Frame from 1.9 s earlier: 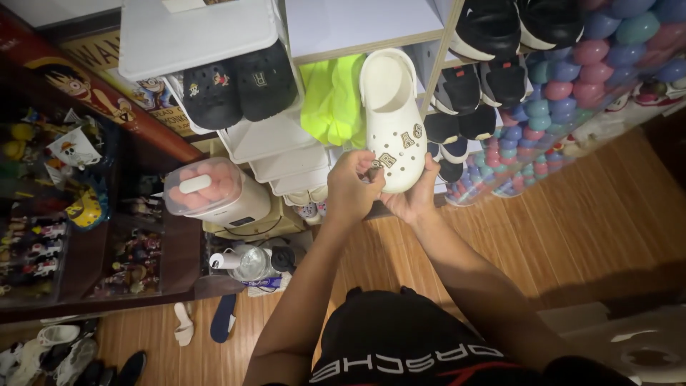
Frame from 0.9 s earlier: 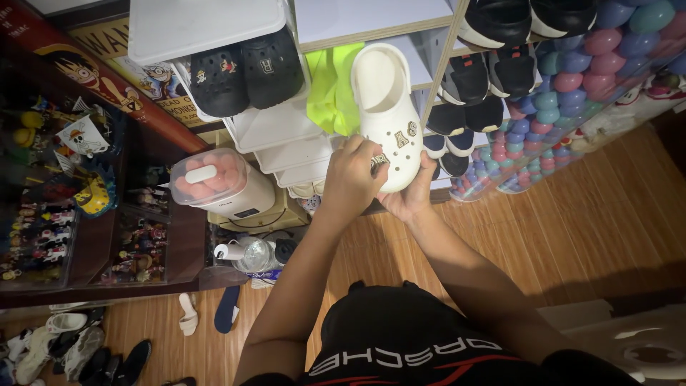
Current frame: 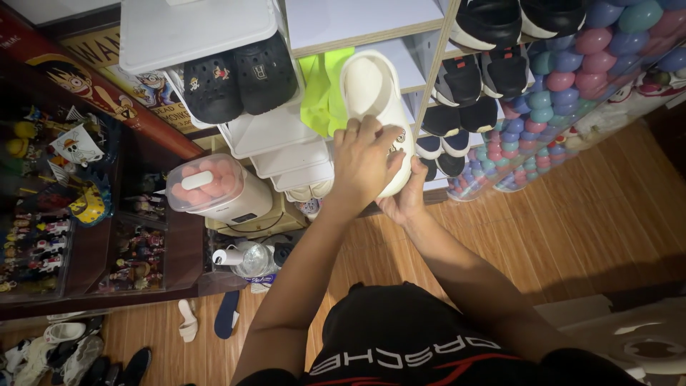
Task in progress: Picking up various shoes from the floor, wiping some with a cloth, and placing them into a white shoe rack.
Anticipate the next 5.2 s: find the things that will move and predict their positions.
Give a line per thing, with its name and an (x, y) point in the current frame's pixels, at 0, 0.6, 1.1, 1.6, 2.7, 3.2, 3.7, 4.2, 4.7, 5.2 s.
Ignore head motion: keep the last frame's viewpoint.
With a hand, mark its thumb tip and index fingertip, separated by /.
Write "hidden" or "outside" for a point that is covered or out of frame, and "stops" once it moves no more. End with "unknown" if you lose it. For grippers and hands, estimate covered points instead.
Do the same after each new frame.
white clog with letter charms: (379, 113) (380, 109) (421, 125) (407, 123) (389, 115) (397, 117) (395, 122) (386, 136) (398, 174) (390, 185)
neon green cloth: (322, 91) (322, 91) (336, 85) (374, 139) (386, 236) (367, 221) (353, 179) (344, 205) (326, 148) (351, 156)
left hand: (400, 156)/(398, 136) (403, 141)/(393, 133) (350, 104)/(332, 76) (375, 125)/(378, 115) (380, 189)/(383, 170) (345, 212)/(346, 199) (359, 183)/(357, 173) (316, 190)/(328, 181) (379, 139)/(372, 108) (349, 117)/(348, 121)
right hand: (419, 153)/(379, 142) (418, 156)/(378, 144) (456, 154)/(403, 142) (442, 150)/(402, 137) (413, 153)/(389, 146) (444, 145)/(400, 132) (437, 154)/(386, 144) (417, 179)/(404, 162) (401, 193)/(405, 168) (421, 213)/(414, 187)

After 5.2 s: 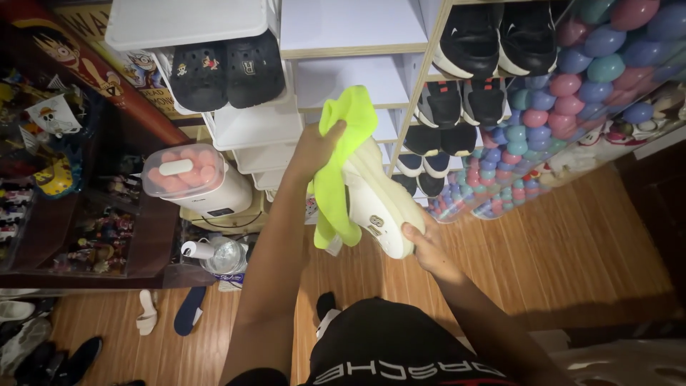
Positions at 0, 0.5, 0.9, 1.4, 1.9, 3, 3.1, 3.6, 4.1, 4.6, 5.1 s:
white clog with letter charms: (377, 195) (393, 170) (399, 149) (385, 139) (370, 149) (374, 166) (376, 167) (401, 166) (411, 172) (423, 165) (390, 169)
neon green cloth: (341, 161) (323, 159) (348, 161) (359, 238) (369, 226) (324, 166) (333, 187) (374, 276) (354, 102) (363, 73) (353, 79)
left hand: (344, 123)/(343, 127) (296, 124)/(323, 113) (367, 172)/(366, 163) (373, 253)/(377, 234) (387, 228)/(386, 203) (341, 168)/(347, 159) (338, 174)/(353, 169) (359, 303)/(358, 282) (340, 117)/(341, 96) (371, 53)/(361, 45) (343, 125)/(323, 110)
right hand: (404, 227)/(401, 200) (435, 195)/(393, 183) (434, 174)/(398, 160) (408, 170)/(381, 157) (399, 193)/(373, 184) (376, 196)/(390, 170) (384, 191)/(396, 168) (411, 186)/(417, 170) (432, 192)/(422, 172) (446, 182)/(435, 165) (405, 186)/(404, 172)

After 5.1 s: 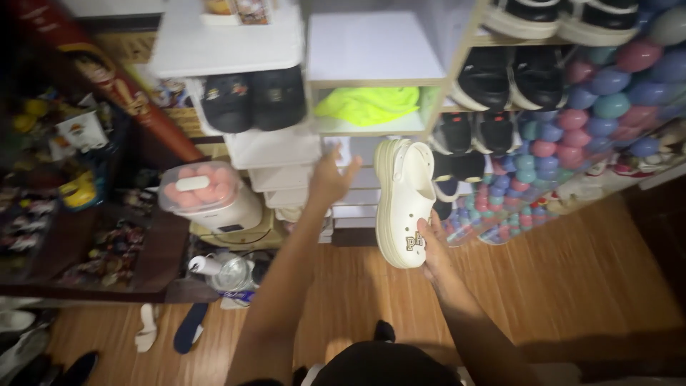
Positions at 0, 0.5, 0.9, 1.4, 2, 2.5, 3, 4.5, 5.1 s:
white clog with letter charms: (405, 203) (302, 256) (303, 277) (338, 276) (338, 258) (335, 246) (335, 240) stops
left hand: (359, 160)/(339, 145) (302, 291)/(288, 252) (299, 299)/(289, 275) (326, 281)/(316, 275) (322, 293)/(319, 283) (317, 294)/(315, 284) (318, 289)/(316, 280) (306, 292)/(304, 285) (241, 375)/(233, 367)
right hand: (420, 220)/(418, 205) (316, 280)/(337, 254) (320, 305)/(323, 302) (346, 295)/(345, 293) (342, 269)/(343, 266) (335, 254)/(346, 252) (335, 245)/(345, 242) (327, 264)/(328, 263) (279, 324)/(276, 327)

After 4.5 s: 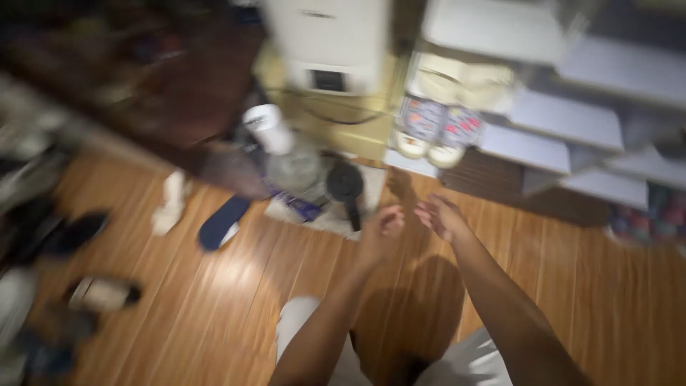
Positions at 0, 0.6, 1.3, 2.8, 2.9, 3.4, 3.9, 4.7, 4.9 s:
left hand: (401, 222)/(399, 210) (296, 370)/(274, 332) outside outside outside outside outside outside outside
right hand: (432, 195)/(427, 194) (384, 265)/(368, 265) outside outside outside outside outside outside outside

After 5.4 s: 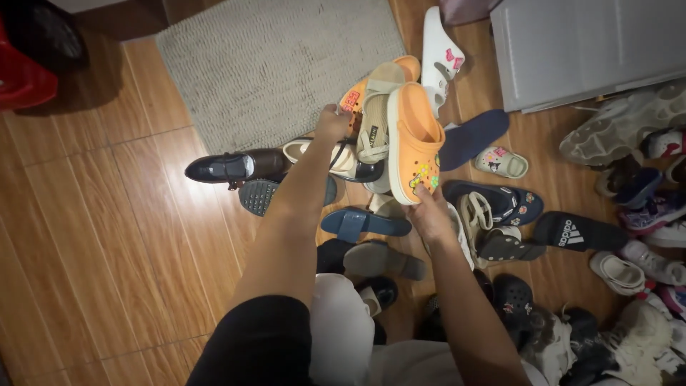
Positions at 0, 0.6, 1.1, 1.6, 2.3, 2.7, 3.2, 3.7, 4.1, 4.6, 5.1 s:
orange clog with yellow and green charms: (415, 144) (424, 157) (506, 219) outside outside outside outside outside outside outside outside
orange clog with pink and red charms: (362, 94) (362, 118) outside hidden hidden outside outside outside outside outside outside
left hand: (347, 109)/(333, 103) (362, 128)/(346, 133) (384, 314)/(377, 270) outside outside outside outside outside outside outside outside
right hand: (419, 183)/(422, 170) (428, 202)/(426, 192) (508, 340)/(532, 304) outside outside outside outside outside outside outside outside

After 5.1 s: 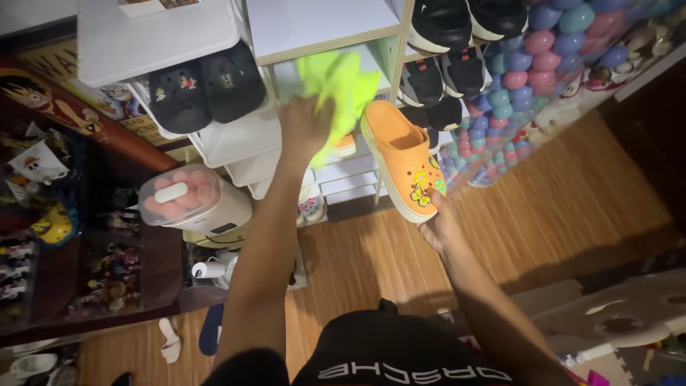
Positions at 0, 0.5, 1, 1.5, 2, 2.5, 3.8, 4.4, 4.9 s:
neon green cloth: (338, 96) (333, 155) (336, 225) (326, 229) (276, 222) (303, 207) (301, 229) (299, 245) (253, 257)
orange clog with yellow and green charms: (404, 161) (354, 149) (310, 148) (313, 152) (299, 136) (318, 211) (335, 217) (328, 194) (339, 187)
left hand: (330, 105)/(322, 108) (327, 163)/(329, 156) (308, 184)/(289, 163) (298, 193)/(303, 190) (316, 207)/(299, 175) (279, 149)/(280, 138) (273, 176)/(270, 163) (274, 231)/(273, 217) (179, 208)/(183, 191)
right hand: (436, 190)/(420, 181) (358, 191)/(379, 158) (318, 201)/(349, 163) (341, 178)/(322, 166) (321, 188)/(324, 162) (330, 235)/(336, 199) (369, 215)/(339, 210) (364, 197)/(329, 190) (384, 192)/(342, 185)

